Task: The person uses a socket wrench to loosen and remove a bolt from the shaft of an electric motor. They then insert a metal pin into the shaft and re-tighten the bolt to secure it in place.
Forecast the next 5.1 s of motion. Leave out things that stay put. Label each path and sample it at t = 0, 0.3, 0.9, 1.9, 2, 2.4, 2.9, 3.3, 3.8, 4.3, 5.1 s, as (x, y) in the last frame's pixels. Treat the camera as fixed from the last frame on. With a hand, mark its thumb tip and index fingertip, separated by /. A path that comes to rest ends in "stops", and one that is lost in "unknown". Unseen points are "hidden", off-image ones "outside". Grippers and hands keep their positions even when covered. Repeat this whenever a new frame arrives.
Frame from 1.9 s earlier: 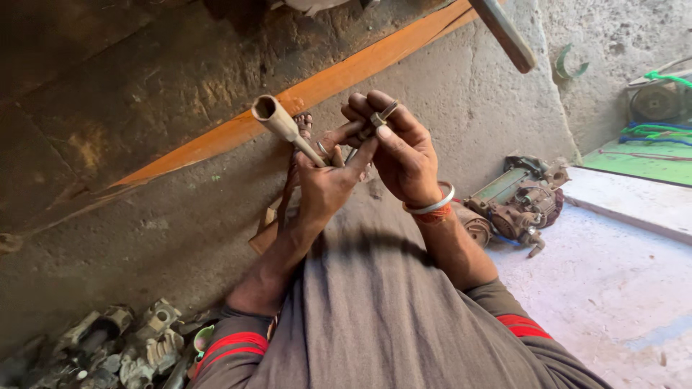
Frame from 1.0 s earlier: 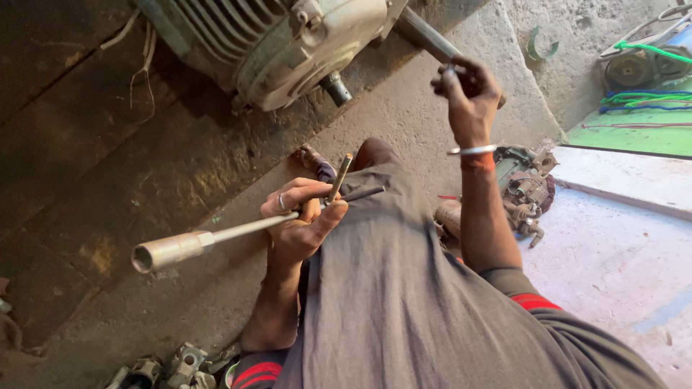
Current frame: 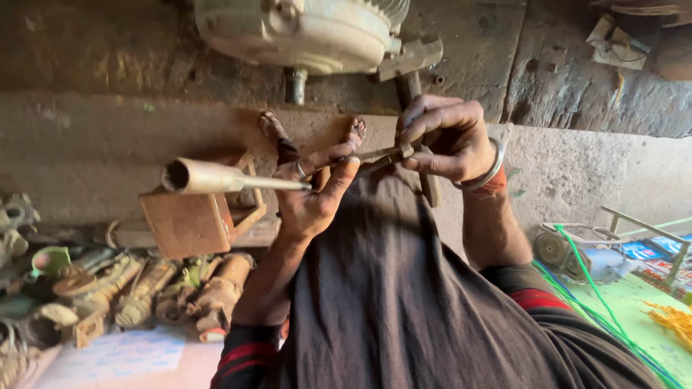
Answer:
T-handle socket wrench: (270, 184) (314, 190) (239, 174) (151, 181) (148, 180) (163, 166) (178, 188) (178, 146) (183, 134) (68, 69) (121, 4)
long steel bolt: (376, 156) (401, 163) (334, 178) (277, 186) (272, 184) (284, 178) (289, 183) (289, 141) (281, 123) (287, 98) (314, 55)
hex nut: (407, 151) (388, 169) (320, 195) (261, 200) (257, 194) (273, 180) (266, 182) (275, 157) hidden hidden hidden
hex nut: (439, 80) (439, 80) hidden (263, 181) (251, 186) (245, 184) (240, 187) (257, 153) hidden hidden hidden
left hand: (352, 164)/(347, 151) (386, 189)/(379, 175) (330, 215)/(320, 183) (266, 215)/(265, 188) (265, 209)/(266, 183) (276, 193)/(266, 171) (272, 199)/(263, 171) (281, 171)/(279, 160) (222, 127)/(233, 143) (88, 71)/(75, 61) (126, 4)/outside
right hand: (404, 163)/(402, 140) (396, 184)/(389, 163) (406, 102)/(400, 90) (300, 186)/(290, 168) (293, 190)/(284, 174) (283, 192)/(275, 172) (280, 197)/(274, 174) (287, 162)/(276, 146) (288, 139)/(285, 132) (284, 117)/(293, 105) (307, 76)/(316, 65)

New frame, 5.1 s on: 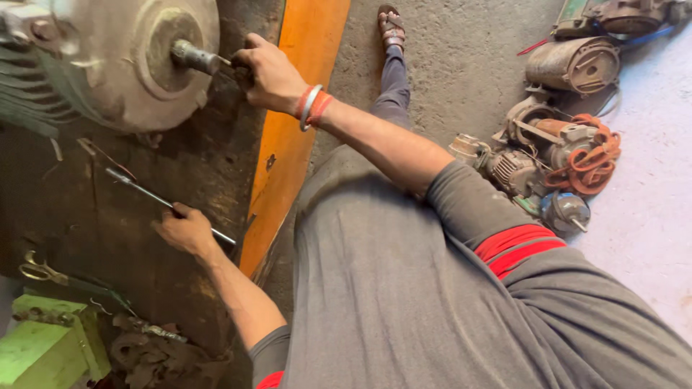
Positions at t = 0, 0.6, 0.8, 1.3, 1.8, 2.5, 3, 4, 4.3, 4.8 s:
long steel bolt: (226, 62) (232, 60) (233, 57) (240, 57) hidden hidden hidden hidden hidden hidden
left hand: (178, 202)/(172, 205) (180, 202)/(165, 199) (177, 200)/(160, 198) (174, 199)/(157, 198) (182, 196)/(159, 199) (178, 208)/(163, 213) (168, 158)/(186, 143) (165, 183)/(172, 170) (134, 221)/(141, 210) (141, 238)/(147, 233)
right hand: (247, 78)/(237, 64) (251, 72)/(243, 61) (248, 66)/(241, 57) (248, 65)/(239, 53) (253, 59)/(242, 45) (253, 60)/(254, 54) (249, 68)/(248, 50) (236, 72)/(234, 55) (236, 69)/(234, 51) (231, 69)/(227, 55)

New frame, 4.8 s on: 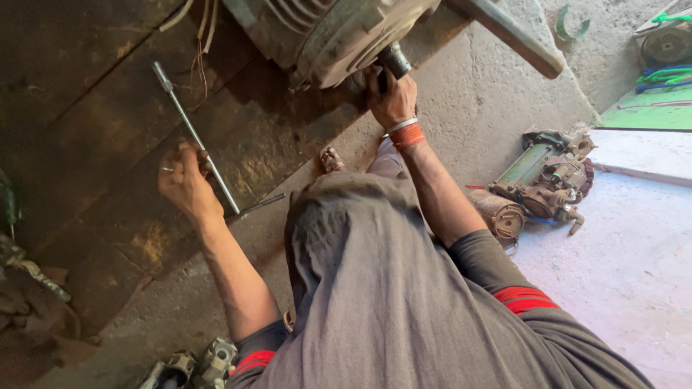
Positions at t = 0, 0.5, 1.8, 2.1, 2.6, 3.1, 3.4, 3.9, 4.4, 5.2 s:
T-handle socket wrench: (198, 142) (199, 144) (389, 198) (388, 164) (374, 155) (355, 157) (365, 143) (367, 144) (368, 150) (366, 144)
left hand: (186, 144)/(191, 144) (206, 141)/(187, 140) (367, 191)/(372, 173) (349, 135)/(353, 119) (334, 122)/(339, 104) (369, 160)/(386, 185) (386, 187)/(408, 207) (389, 184)/(409, 202) (383, 191)/(403, 204) (385, 181)/(399, 193)
right hand: (373, 70)/(377, 59) (370, 72)/(376, 61) (445, 235)/(438, 221) (434, 229)/(436, 212) (408, 218)/(410, 206) (386, 223)/(393, 218) (430, 197)/(398, 202) (435, 224)/(417, 231) (425, 225)/(414, 217) (420, 251)/(429, 239)

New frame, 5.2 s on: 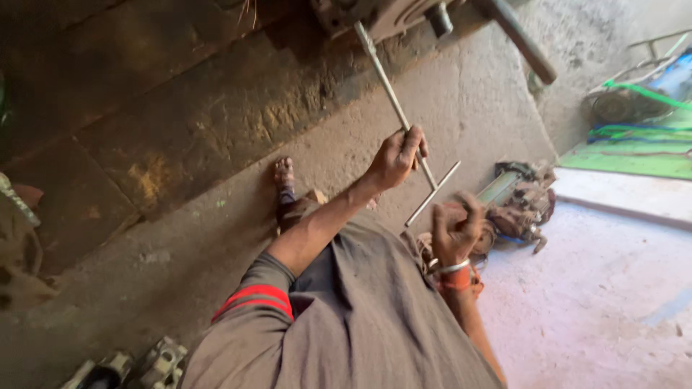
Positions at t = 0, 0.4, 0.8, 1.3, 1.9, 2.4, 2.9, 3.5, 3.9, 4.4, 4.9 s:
T-handle socket wrench: (397, 107) (392, 114) (396, 116) (392, 121) (397, 117) (394, 104) (385, 116) (382, 128) (382, 138) (375, 112) (369, 115)
left hand: (418, 134)/(423, 154) (411, 138)/(417, 155) (419, 163)/(427, 165) (429, 212)/(419, 214) (437, 232)/(428, 220) (508, 183)/(488, 155) (412, 205)/(397, 216) (362, 175)/(371, 194) (466, 250)/(453, 247) (503, 192)/(496, 173) (389, 187)/(378, 194)
right hand: (441, 206)/(447, 199) (426, 200)/(423, 201) (451, 186)/(439, 191) (476, 159)/(445, 169) (420, 185)/(435, 187) (441, 174)/(424, 160) (418, 196)/(429, 171) (424, 189)/(432, 188) (394, 198)/(408, 193) (414, 169)/(391, 179) (393, 219)/(416, 179)

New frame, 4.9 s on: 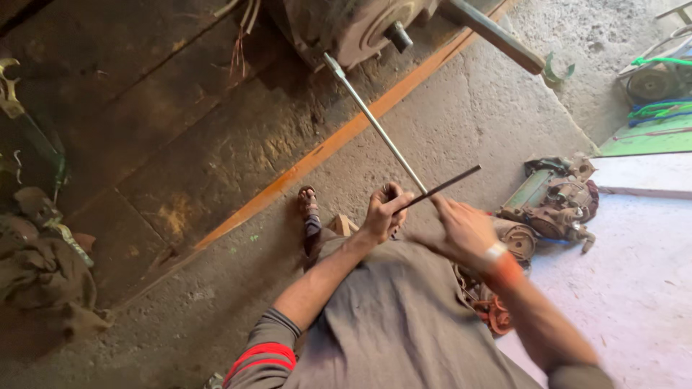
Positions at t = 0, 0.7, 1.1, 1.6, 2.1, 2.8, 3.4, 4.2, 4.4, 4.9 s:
T-handle socket wrench: (376, 125) (375, 127) (381, 114) (382, 117) (379, 117) (474, 149) (465, 61) (473, 44) (485, 42) (481, 28)
left hand: (407, 194)/(397, 201) (371, 180)/(372, 195) (422, 216)/(410, 219) (478, 204)/(455, 207) (494, 192)/(475, 199) (431, 104)/(433, 107) (445, 30)/(446, 18) (480, 31)/(493, 36) (484, 32)/(496, 27) (480, 35)/(491, 40)
right hand: (412, 226)/(433, 182) (439, 180)/(437, 172) (423, 179)/(449, 169) (411, 186)/(436, 174) (410, 184)/(412, 183) (501, 184)/(505, 178) (491, 112)/(500, 88) (533, 105)/(518, 104) (521, 99)/(498, 102) (534, 103)/(559, 84)

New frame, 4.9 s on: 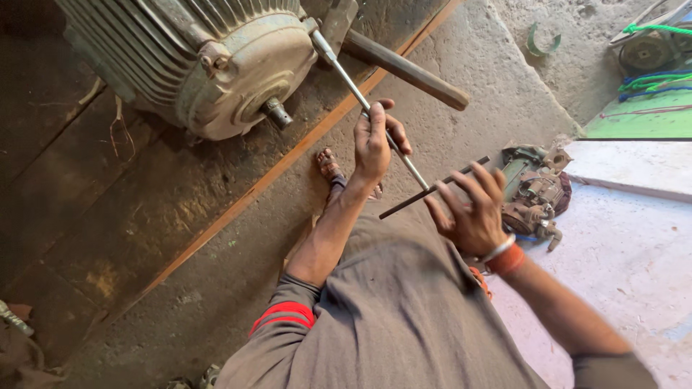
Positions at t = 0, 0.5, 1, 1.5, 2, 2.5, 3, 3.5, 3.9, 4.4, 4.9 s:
T-handle socket wrench: (369, 110) (379, 114) (367, 116) (356, 118) (357, 110) (371, 110) (364, 108) (365, 112) (330, 125) (374, 103) (355, 116)
left hand: (376, 109)/(394, 105) (452, 232)/(444, 209) (483, 156)/(459, 160) (404, 198)/(401, 197) (405, 216)/(395, 212) (520, 154)/(515, 159) (400, 187)/(397, 191) (368, 180)/(368, 197) (490, 260)/(469, 254) (376, 133)/(380, 143) (365, 120)/(370, 112)
right hand: (426, 194)/(442, 183) (418, 182)/(429, 177) (394, 196)/(381, 191) (392, 174)/(378, 164) (388, 183)/(411, 169) (428, 170)/(405, 182) (396, 167)/(390, 151) (412, 182)/(425, 168) (394, 182)/(396, 194) (432, 144)/(414, 161) (396, 179)/(390, 156)

